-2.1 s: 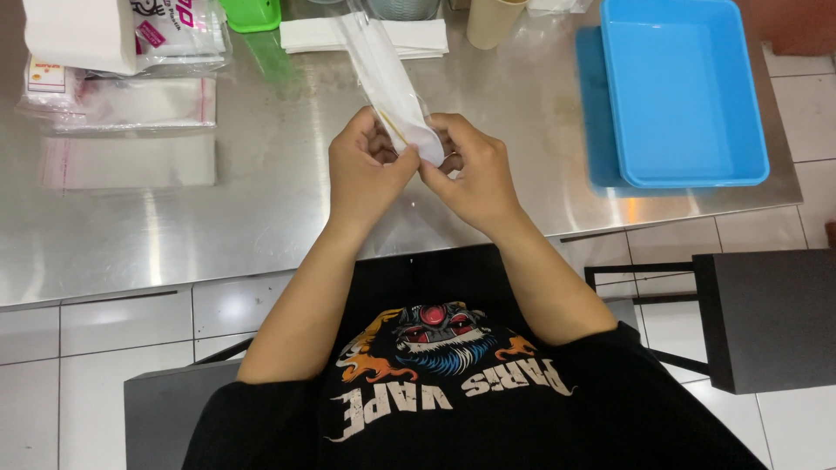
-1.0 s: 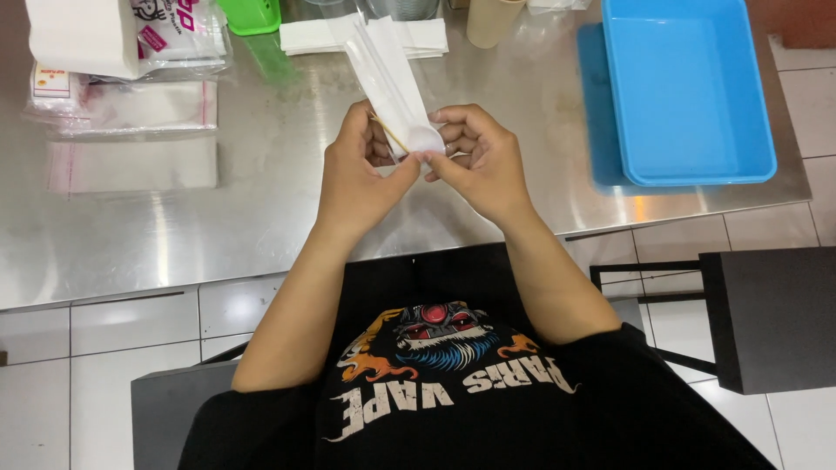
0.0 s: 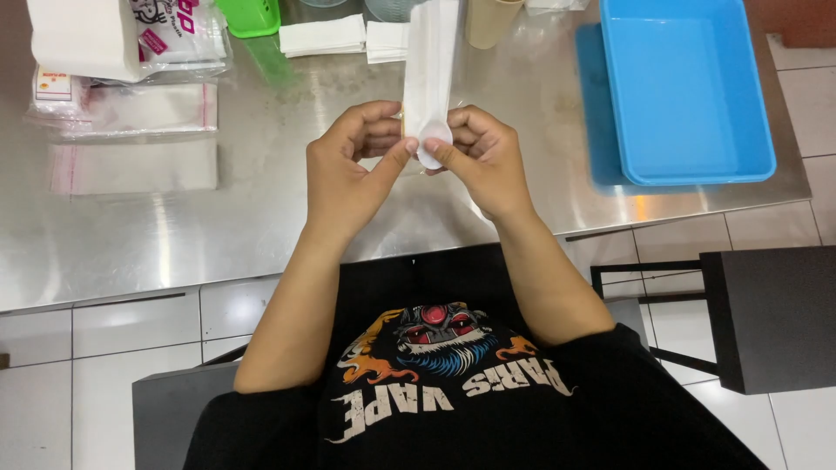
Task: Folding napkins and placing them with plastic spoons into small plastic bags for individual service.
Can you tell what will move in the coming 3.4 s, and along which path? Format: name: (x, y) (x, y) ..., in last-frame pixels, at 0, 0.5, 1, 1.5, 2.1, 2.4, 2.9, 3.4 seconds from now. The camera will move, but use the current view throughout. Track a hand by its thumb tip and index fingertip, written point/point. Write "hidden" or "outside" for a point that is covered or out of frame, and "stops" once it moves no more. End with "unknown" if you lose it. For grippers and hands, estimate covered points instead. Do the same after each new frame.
clear packet with napkin and spoon: (430, 76) (429, 73) (443, 83) (442, 31) (490, 30) (490, 41) (485, 52) (481, 59)
left hand: (410, 143)/(397, 107) (401, 136)/(393, 105) (391, 125)/(384, 102) (350, 26)/(349, 10) outside outside outside outside
right hand: (425, 143)/(430, 128) (416, 135)/(428, 120) (423, 102)/(438, 78) (440, 29)/(452, 24) (472, 43)/(476, 30) (471, 51)/(477, 37) (468, 60)/(472, 49) (467, 68)/(470, 53)

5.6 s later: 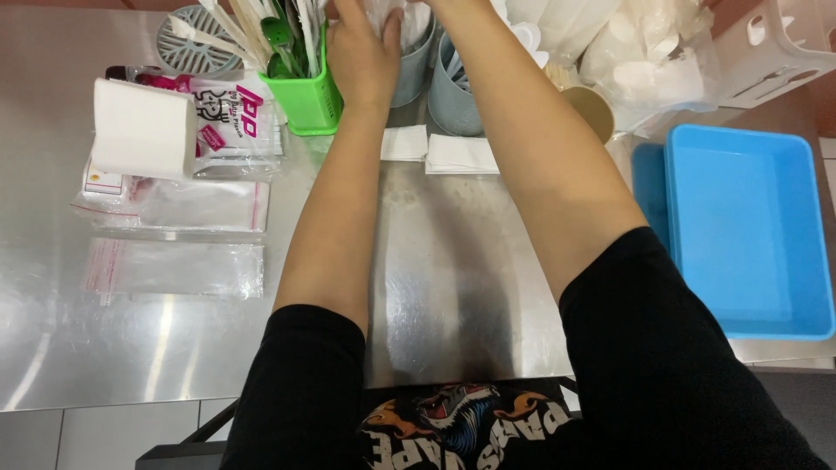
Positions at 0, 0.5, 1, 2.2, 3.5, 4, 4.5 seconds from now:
clear packet with napkin and spoon: hidden hidden (417, 24) (390, 22) (400, 24) hidden hidden
left hand: (391, 13)/(354, 3) (415, 79)/(402, 50) (399, 73)/(404, 53) (376, 72)/(386, 63) (384, 118)/(391, 102) (407, 317)/(406, 304) (409, 332)/(409, 325)

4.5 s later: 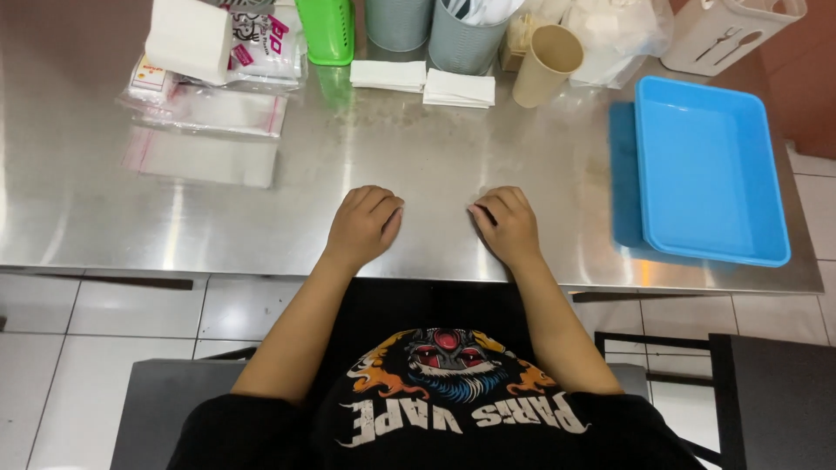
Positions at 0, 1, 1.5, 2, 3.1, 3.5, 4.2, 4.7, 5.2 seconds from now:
small clear plastic bag: (204, 158) (204, 160) (202, 158) (341, 145) (457, 186) (456, 200) (457, 197) (456, 178) (454, 176)
left hand: (400, 211)/(400, 206) (263, 180)/(261, 189) (260, 171)/(261, 182) (357, 161)/(362, 165) (396, 170)/(419, 160) (453, 222)/(458, 194) (448, 232)/(451, 182) (446, 235)/(449, 176) (445, 234)/(448, 175)
right hand: (473, 206)/(478, 206) (469, 209)/(477, 210) (470, 208)/(478, 209) (470, 205)/(476, 207) (483, 214)/(474, 214) (494, 217)/(474, 221) (457, 232)/(466, 208) (459, 218)/(468, 193) (416, 19)/outside

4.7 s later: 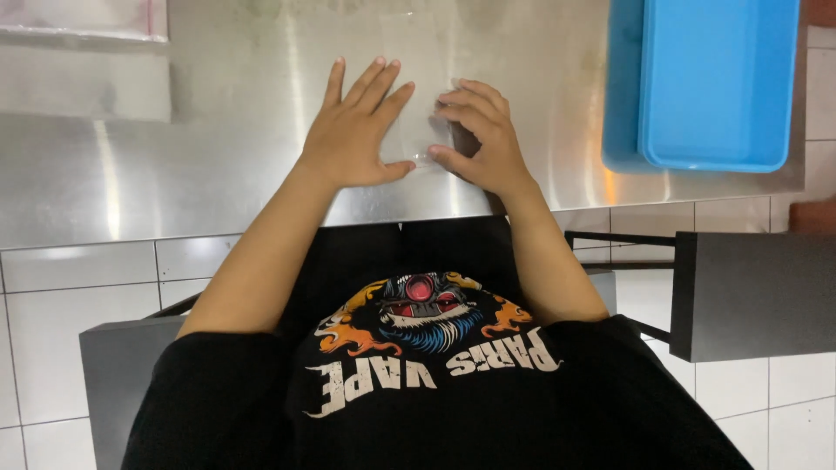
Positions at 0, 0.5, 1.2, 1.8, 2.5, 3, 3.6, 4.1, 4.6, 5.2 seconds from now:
small clear plastic bag: (421, 91) (417, 91) (417, 91) (417, 91) (417, 91) (417, 91) (417, 91) (422, 102) (424, 89) (517, 116)
white plastic spoon: hidden hidden hidden hidden outside outside (461, 200) (446, 191) (447, 162) (520, 109)
left hand: (413, 167)/(411, 87) (411, 166)/(409, 86) (412, 163)/(410, 83) (413, 163)/(411, 83) (412, 166)/(411, 85) (414, 172)/(412, 91) (418, 170)/(413, 87) (419, 172)/(413, 88) (414, 133)/(425, 106) (468, 149)/(479, 118)
right hand: (428, 146)/(437, 112) outside outside outside outside outside (466, 205)/(465, 219) (446, 195)/(450, 212) (454, 177)/(450, 184) (538, 101)/(555, 85)

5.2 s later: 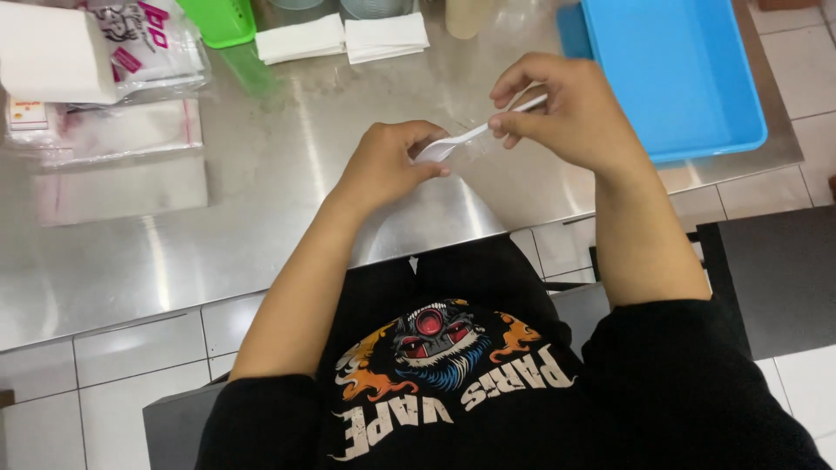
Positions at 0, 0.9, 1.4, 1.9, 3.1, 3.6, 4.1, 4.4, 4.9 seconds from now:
small clear plastic bag: (473, 137) (430, 118) (429, 116) (428, 121) (387, 158) (396, 177) stops
white plastic spoon: (475, 132) (430, 126) (428, 126) (425, 133) (390, 173) (399, 187) stops
folded white napkin: (385, 35) (385, 35) (385, 35) (385, 35) (385, 35) (385, 35) (385, 35) (408, 32) (381, 15)
left hand: (445, 174)/(449, 148) (409, 136)/(428, 112) (404, 154)/(432, 146) (404, 152)/(436, 138) (382, 176)/(356, 143) (384, 155)/(359, 124) (397, 43)/(400, 29) (402, 36)/(397, 35) outside/(363, 17)
right hand: (487, 122)/(498, 107) (437, 69)/(454, 46) (431, 65)/(445, 48) (419, 87)/(446, 48) (395, 159)/(400, 99) (444, 135)/(450, 109) (458, 113)/(468, 118) stops

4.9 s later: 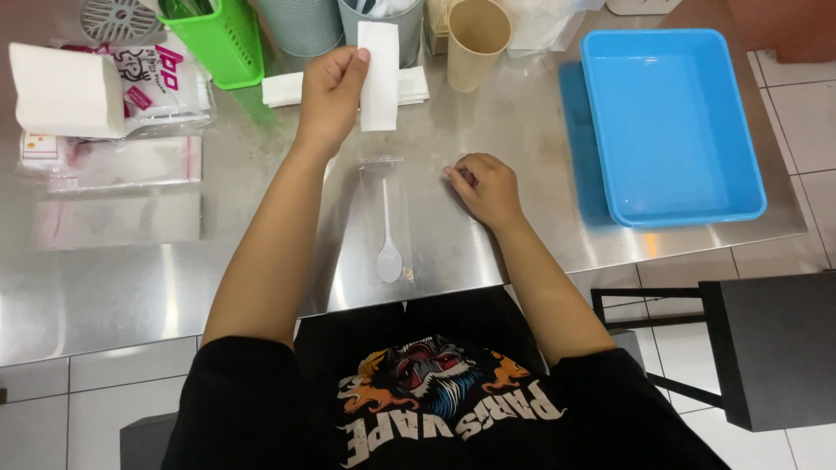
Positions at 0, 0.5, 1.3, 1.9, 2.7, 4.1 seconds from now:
small clear plastic bag: (387, 222) (387, 222) (387, 222) (387, 222) (405, 199) (437, 207)
white plastic spoon: (388, 235) (388, 235) (388, 235) (388, 235) (401, 223) (414, 232)
folded white napkin: (379, 76) (396, 173) (394, 208) (430, 177) (480, 178) (450, 193)
left hand: (363, 50)/(356, 83) (377, 174)/(405, 179) (372, 216)/(374, 187) (360, 220)/(345, 192) (395, 275)/(382, 237) (387, 266)/(378, 221)
right hand: (449, 170)/(459, 177) (448, 169)/(390, 188) (401, 220)/(410, 180) (440, 186)/(443, 176) (492, 186)/(496, 179) (462, 180)/(462, 173)

